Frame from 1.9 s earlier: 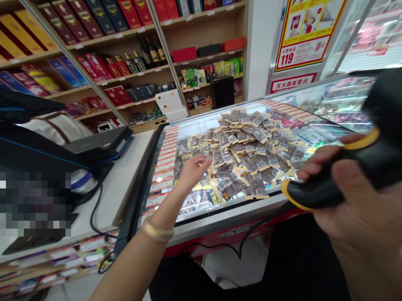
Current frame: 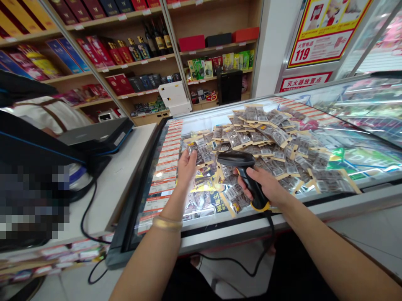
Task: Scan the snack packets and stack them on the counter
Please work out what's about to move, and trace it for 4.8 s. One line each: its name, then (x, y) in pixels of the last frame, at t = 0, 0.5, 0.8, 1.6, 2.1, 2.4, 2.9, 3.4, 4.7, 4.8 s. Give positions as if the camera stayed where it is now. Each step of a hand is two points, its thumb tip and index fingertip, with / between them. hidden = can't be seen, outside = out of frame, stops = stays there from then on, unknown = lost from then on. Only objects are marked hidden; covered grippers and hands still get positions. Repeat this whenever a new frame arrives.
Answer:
black and yellow barcode scanner: (245, 174) (244, 175) (243, 175) (245, 175) (190, 183) (191, 186) (209, 173) (270, 160) (264, 169) (263, 171)
clear snack packet with tan edges: (201, 150) (203, 152) (203, 151) (203, 154) (147, 178) (147, 181) (146, 182) stops
clear snack packet with tan edges: hidden hidden hidden hidden hidden hidden hidden (232, 162) (214, 145) (212, 146)
left hand: (198, 149)/(199, 148) (199, 150)/(199, 148) (199, 149)/(199, 149) (201, 151)/(199, 148) (146, 177)/(144, 173) (144, 182)/(129, 174) (159, 166)/(149, 153) (236, 171)/(228, 156) (213, 148)/(205, 151) (213, 148)/(205, 151)
right hand: (246, 168)/(238, 176) (243, 171)/(236, 178) (243, 170)/(236, 179) (244, 170)/(239, 178) (182, 177)/(184, 185) (183, 179)/(186, 187) (206, 166)/(202, 175) (276, 150)/(256, 157) (269, 164)/(251, 171) (271, 165)/(253, 172)

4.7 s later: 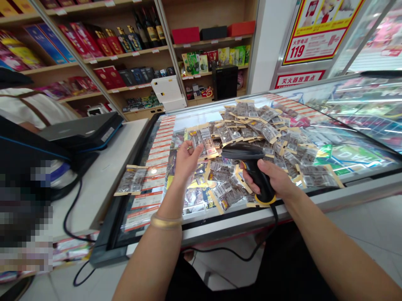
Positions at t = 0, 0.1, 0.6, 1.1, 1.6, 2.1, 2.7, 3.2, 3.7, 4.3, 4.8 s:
black and yellow barcode scanner: (252, 166) (251, 167) (195, 173) (170, 181) (177, 177) (258, 152) (250, 153) (249, 152) (243, 157) (237, 164) (233, 164)
clear snack packet with tan edges: (203, 141) (202, 142) (138, 160) (113, 183) (112, 181) (108, 184) stops
clear snack packet with tan edges: hidden hidden hidden hidden hidden (204, 156) (210, 146) (205, 149) (193, 149) (193, 144) (182, 146)
left hand: (204, 144)/(195, 147) (203, 144)/(196, 147) (135, 163)/(132, 156) (106, 185)/(109, 180) (106, 173)/(101, 165) (209, 157)/(210, 151) (209, 144)/(203, 146) (200, 149)/(196, 147) (194, 157)/(192, 153) (192, 147)/(193, 146) (183, 147)/(184, 145)
right hand: (257, 160)/(240, 167) (258, 161)/(242, 169) (193, 168)/(191, 177) (161, 174)/(167, 182) (171, 170)/(174, 179) (264, 142)/(248, 150) (253, 145)/(238, 151) (249, 146)/(236, 151) (249, 148)/(232, 156) (237, 156)/(228, 166) (234, 156)/(226, 165)

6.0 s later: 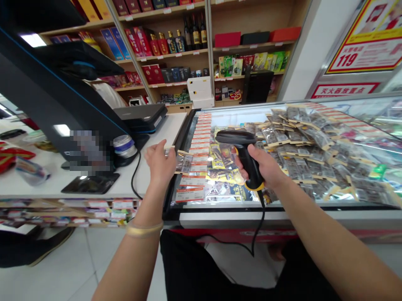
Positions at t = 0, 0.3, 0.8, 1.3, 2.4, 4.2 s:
black and yellow barcode scanner: (243, 152) (349, 180) (362, 224) (346, 231) (327, 203) (231, 170)
clear snack packet with tan edges: hidden hidden (262, 177) (261, 176) (262, 178) (170, 154)
left hand: (170, 149)/(166, 140) (242, 167)/(241, 159) (266, 190)/(251, 178) (264, 183)/(243, 175) (262, 173)/(244, 164) (169, 149)/(167, 147)
right hand: (246, 146)/(234, 154) (374, 176)/(321, 172) (387, 226)/(335, 211) (362, 236)/(322, 223) (347, 214)/(313, 209) (226, 154)/(222, 170)

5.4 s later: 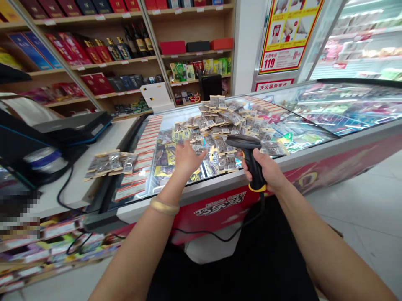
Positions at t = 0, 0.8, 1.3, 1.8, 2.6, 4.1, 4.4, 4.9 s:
black and yellow barcode scanner: (249, 156) (233, 159) (232, 161) (224, 160) (164, 161) (260, 158) (249, 160) (234, 166)
clear snack packet with tan edges: (197, 149) (194, 148) (195, 146) (188, 148) (134, 162) stops
clear snack packet with tan edges: hidden hidden hidden hidden hidden (219, 150) (211, 143) (201, 148)
left hand: (205, 154)/(190, 143) (191, 143)/(183, 144) (194, 144)/(186, 143) (187, 142)/(181, 144) (131, 156)/(125, 153) (220, 150)/(212, 146) (211, 149)/(204, 147) (202, 154)/(195, 154)
right hand: (252, 148)/(241, 158) (234, 159)/(232, 166) (232, 161)/(234, 168) (222, 159)/(222, 166) (155, 150)/(157, 164) (261, 151)/(255, 162) (252, 156)/(245, 165) (235, 164)/(231, 172)

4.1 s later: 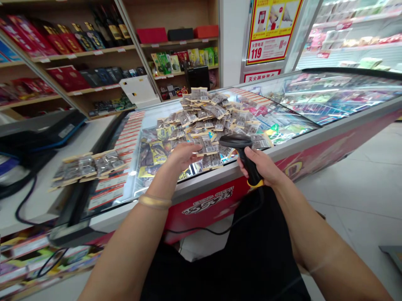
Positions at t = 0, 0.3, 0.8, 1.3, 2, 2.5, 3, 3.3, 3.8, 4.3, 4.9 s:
black and yellow barcode scanner: (243, 154) (232, 157) (216, 164) (212, 164) (144, 142) (115, 156) (151, 140) (222, 123) (234, 131) (224, 132) (209, 141)
clear snack packet with tan edges: (202, 147) (192, 141) (180, 146) (173, 147) (65, 147) (54, 172) (40, 182) stops
clear snack packet with tan edges: hidden hidden hidden hidden hidden hidden hidden hidden (213, 150) (180, 139) (168, 134)
left hand: (205, 147)/(196, 143) (194, 146)/(186, 145) (184, 153)/(177, 153) (181, 152)/(174, 152) (82, 151)/(82, 148) (67, 172)/(59, 173) unknown
right hand: (243, 147)/(240, 157) (233, 153)/(229, 162) (215, 162)/(215, 170) (210, 162)/(211, 169) (127, 127)/(140, 146) (100, 145)/(106, 160) (142, 126)/(142, 144) (219, 105)/(213, 125) (233, 118)/(228, 132) (225, 126)/(216, 136) (209, 132)/(202, 144)

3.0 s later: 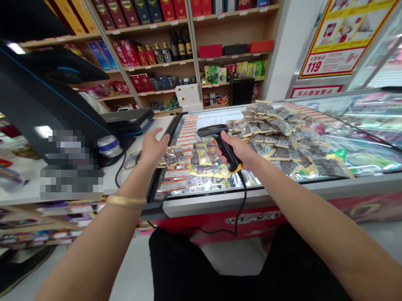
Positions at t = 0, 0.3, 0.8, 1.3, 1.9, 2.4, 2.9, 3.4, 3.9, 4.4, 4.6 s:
black and yellow barcode scanner: (222, 142) (303, 138) (306, 148) (298, 147) (278, 154) (274, 155) (240, 143) (208, 147) (246, 135) (266, 144) (267, 144)
clear snack packet with tan edges: hidden hidden (274, 163) (246, 146) (233, 139) (234, 139) (197, 135) (164, 148) stops
right hand: (218, 129)/(213, 144) (307, 119)/(287, 138) (309, 134)/(295, 147) (306, 142)/(283, 150) (285, 145)/(265, 154) (279, 146)/(265, 158) (240, 132)/(233, 146) (205, 135)/(200, 148) (246, 122)/(236, 136) (271, 133)/(253, 144) (271, 133)/(253, 144)

